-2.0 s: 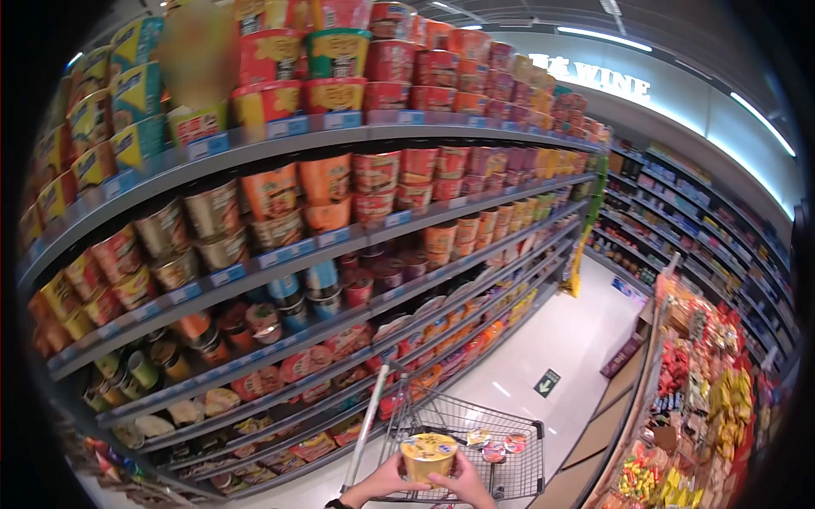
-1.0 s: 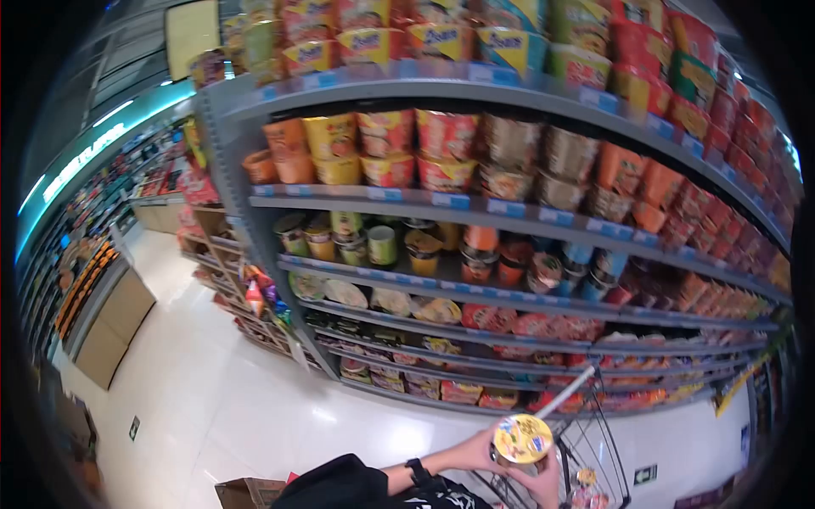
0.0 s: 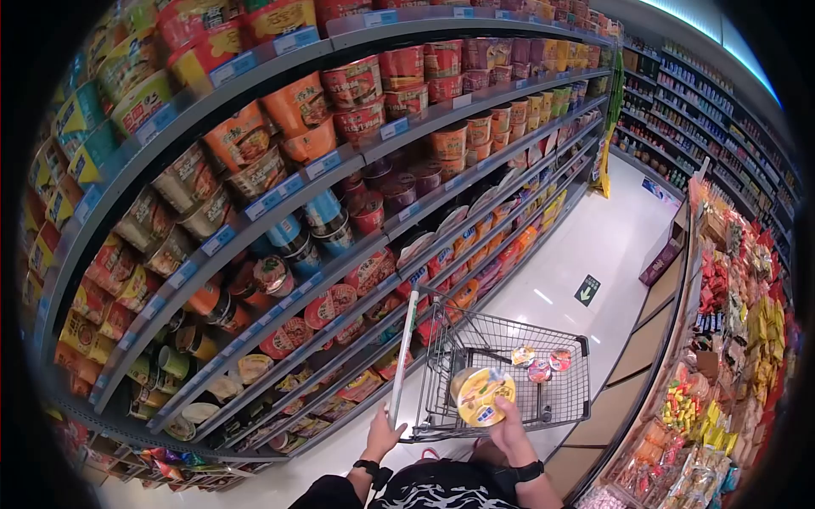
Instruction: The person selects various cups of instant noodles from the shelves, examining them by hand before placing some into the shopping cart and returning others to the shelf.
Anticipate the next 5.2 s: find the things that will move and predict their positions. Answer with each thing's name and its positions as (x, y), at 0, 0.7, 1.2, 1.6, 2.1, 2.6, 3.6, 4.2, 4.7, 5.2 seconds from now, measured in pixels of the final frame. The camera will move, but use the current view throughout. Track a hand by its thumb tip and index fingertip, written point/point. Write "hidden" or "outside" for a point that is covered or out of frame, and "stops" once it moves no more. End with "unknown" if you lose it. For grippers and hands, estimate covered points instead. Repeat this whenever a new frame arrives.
yellow noodle cup: (483, 394) (572, 302) (576, 301) (572, 301) (549, 311) (537, 319) (537, 321) (557, 334) (559, 318) (510, 311)
wire shopping cart: (499, 366) (500, 358) (518, 343) (523, 327) (525, 302) (522, 288) stops
left hand: (403, 421)/(383, 401) (410, 405)/(404, 416) (444, 407)/(437, 410) (476, 410)/(466, 408) (510, 391)/(495, 389) (489, 361)/(480, 347) (572, 328)/(517, 314) (573, 332)/(528, 323) (568, 337)/(542, 308) (516, 329)/(488, 297)
right hand: (496, 398)/(493, 377) (589, 299)/(572, 298) (589, 297)/(577, 299) (584, 297)/(576, 297) (560, 308)/(553, 307) (548, 314)/(543, 317) (554, 316)/(534, 320) (585, 338)/(550, 304) (575, 332)/(553, 294) (521, 333)/(504, 290)

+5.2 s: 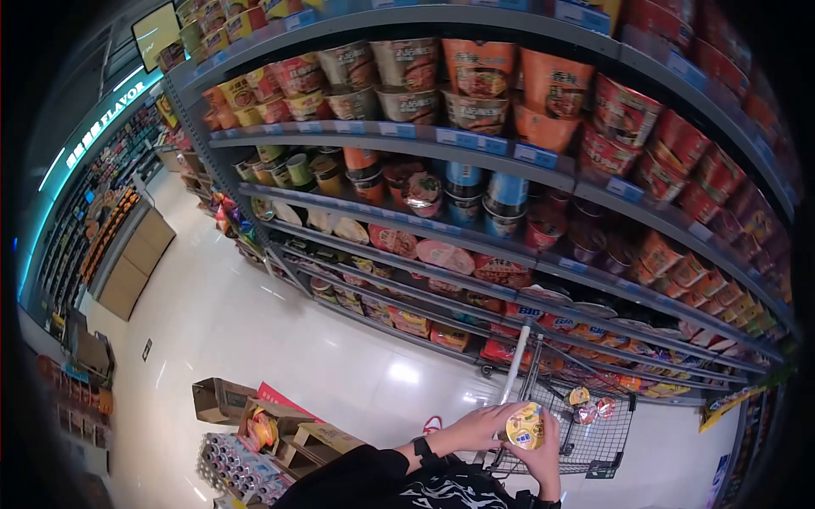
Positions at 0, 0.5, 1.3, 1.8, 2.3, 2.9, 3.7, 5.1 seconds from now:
yellow noodle cup: (523, 426) (555, 424) (548, 424) stops
black and yellow noodle cup: (579, 397) (579, 397) (579, 397) (577, 392) (568, 411) (475, 441) (341, 407) (319, 326)
left hand: (506, 442)/(526, 400) (517, 398)/(510, 363) (508, 388)/(505, 368) (505, 392)/(499, 375) (505, 392)/(502, 369) (458, 418)/(480, 424) (358, 439)/(341, 387) (304, 331)/(328, 351)
right hand: (504, 448)/(543, 410) (541, 435)/(578, 414) (540, 429)/(559, 417) (567, 398)/(588, 387) (560, 420)/(585, 405) (494, 459)/(517, 420) (328, 439)/(351, 378) (314, 311)/(331, 313)

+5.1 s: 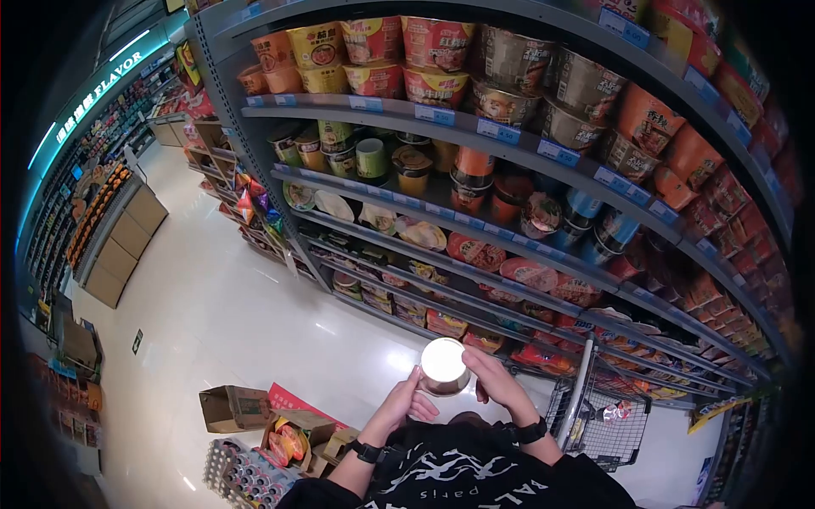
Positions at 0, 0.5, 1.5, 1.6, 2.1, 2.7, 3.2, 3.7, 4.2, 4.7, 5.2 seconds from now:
black and yellow noodle cup: (444, 365) (342, 314) (388, 167) (392, 165) (399, 161) (400, 154) (416, 149) stops
left hand: (413, 368)/(431, 384) (362, 342)/(325, 296) (392, 215)/(363, 177) (397, 205)/(366, 167) (400, 191)/(390, 155) (411, 164)/(406, 150) (396, 189)/(376, 157) (482, 348)/(496, 325) (553, 439)/(570, 434) (589, 400)/(595, 388) (587, 393)/(596, 389)
right hand: (462, 357)/(458, 350) (359, 347)/(371, 298) (387, 191)/(405, 144) (391, 195)/(409, 153) (407, 177)/(422, 154) (407, 205)/(423, 196) (449, 279)/(465, 272) (526, 426)/(543, 420) (532, 502)/(548, 503) outside (667, 464)/(671, 460)

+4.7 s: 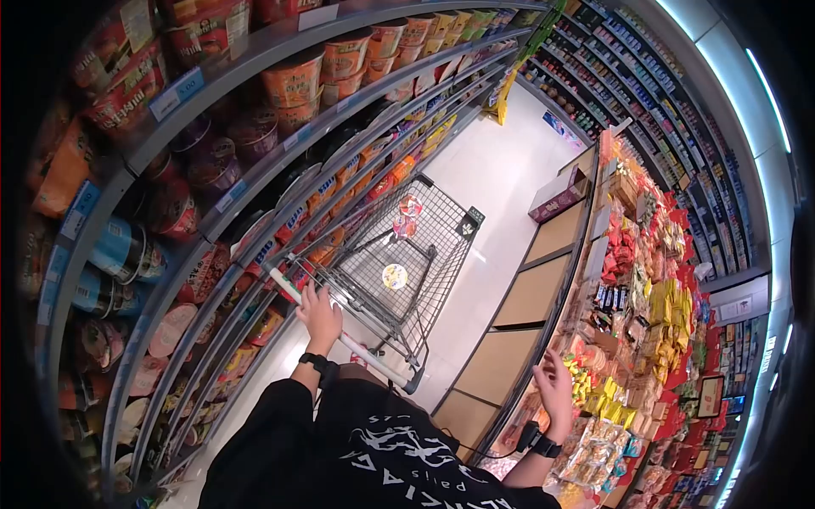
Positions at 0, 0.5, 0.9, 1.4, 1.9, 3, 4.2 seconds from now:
red noodle cup: (410, 207) (410, 207) (410, 207) (410, 207) (396, 214) (394, 243) (416, 436)
wire shopping cart: (388, 263) (385, 261) (391, 250) (383, 254) (370, 259) (357, 281) (370, 371)
left hand: (340, 306)/(330, 291) (330, 305)/(332, 290) (338, 304)/(340, 292) (324, 313)/(327, 302) (319, 321)/(317, 315) (300, 345)/(298, 339) (411, 469)/(367, 430)
right hand: (537, 369)/(548, 351) (505, 220)/(503, 210) (429, 262)/(429, 258) (397, 231)/(408, 221) (387, 222)/(408, 207) (390, 258)/(409, 229) (417, 464)/(448, 411)

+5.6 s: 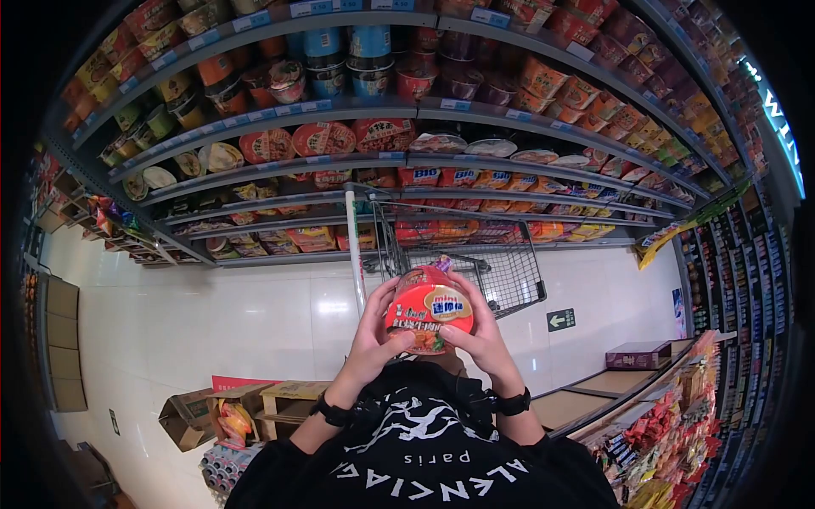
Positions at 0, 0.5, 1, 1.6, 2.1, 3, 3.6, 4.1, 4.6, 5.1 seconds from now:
red noodle cup: (429, 312) (426, 317) (410, 312) (439, 301) (428, 293) (493, 234) (513, 134) (440, 73) (443, 68) (419, 58)
left hand: (416, 335)/(395, 278) (428, 349)/(404, 284) (429, 357)/(389, 274) (415, 334)/(394, 270) (385, 294)/(392, 277) (389, 260)/(363, 238) (365, 263)/(356, 267) stops
right hand: (439, 329)/(448, 276) (437, 351)/(449, 285) (438, 357)/(442, 338) (479, 291)/(476, 266) (467, 292)/(448, 304) (526, 223)/(509, 216) (546, 127)/(519, 116) (462, 59)/(449, 61) (449, 79)/(450, 45) (417, 74)/(414, 43)

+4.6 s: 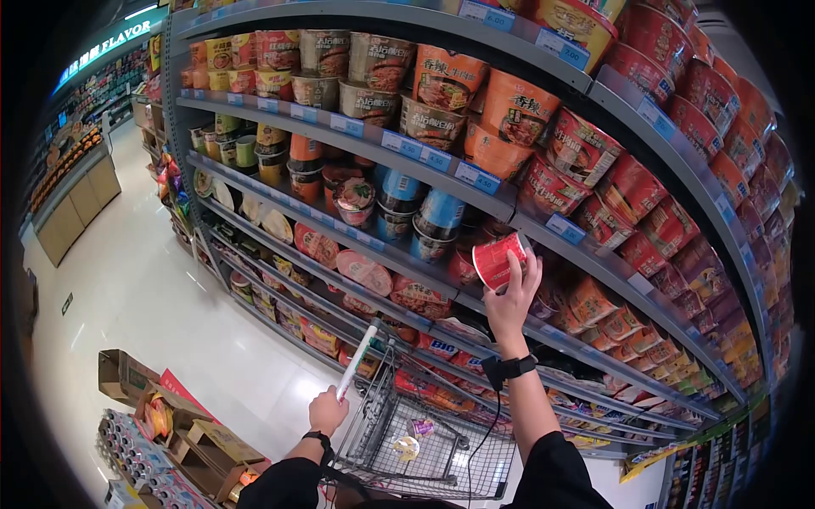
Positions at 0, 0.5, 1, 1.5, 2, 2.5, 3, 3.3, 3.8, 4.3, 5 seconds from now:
red noodle cup: (502, 261) (486, 239) stops
purple noodle cup: (422, 428) (422, 428) (422, 428) (421, 424) (424, 423) (444, 491) outside outside outside outside outside
wire shopping cart: (424, 439) (423, 439) (410, 429) (403, 408) (405, 405) (430, 444) (433, 460) (432, 461) (439, 481) stops
left hand: (344, 401)/(334, 398) (345, 401)/(334, 398) (343, 399)/(334, 399) (343, 400)/(334, 398) (340, 398)/(332, 395) (347, 406)/(334, 377) (308, 487)/(302, 466) (318, 486)/(308, 463) (373, 503)/(370, 465) outside/(417, 469) outside/(440, 497)
right hand: (496, 284)/(510, 252) (469, 264)/(481, 231) (443, 384)/(446, 367) (416, 440)/(429, 427) (421, 426)/(435, 421) (449, 504)/(465, 478) outside outside outside/(541, 499) outside/(474, 503) outside/(513, 505)

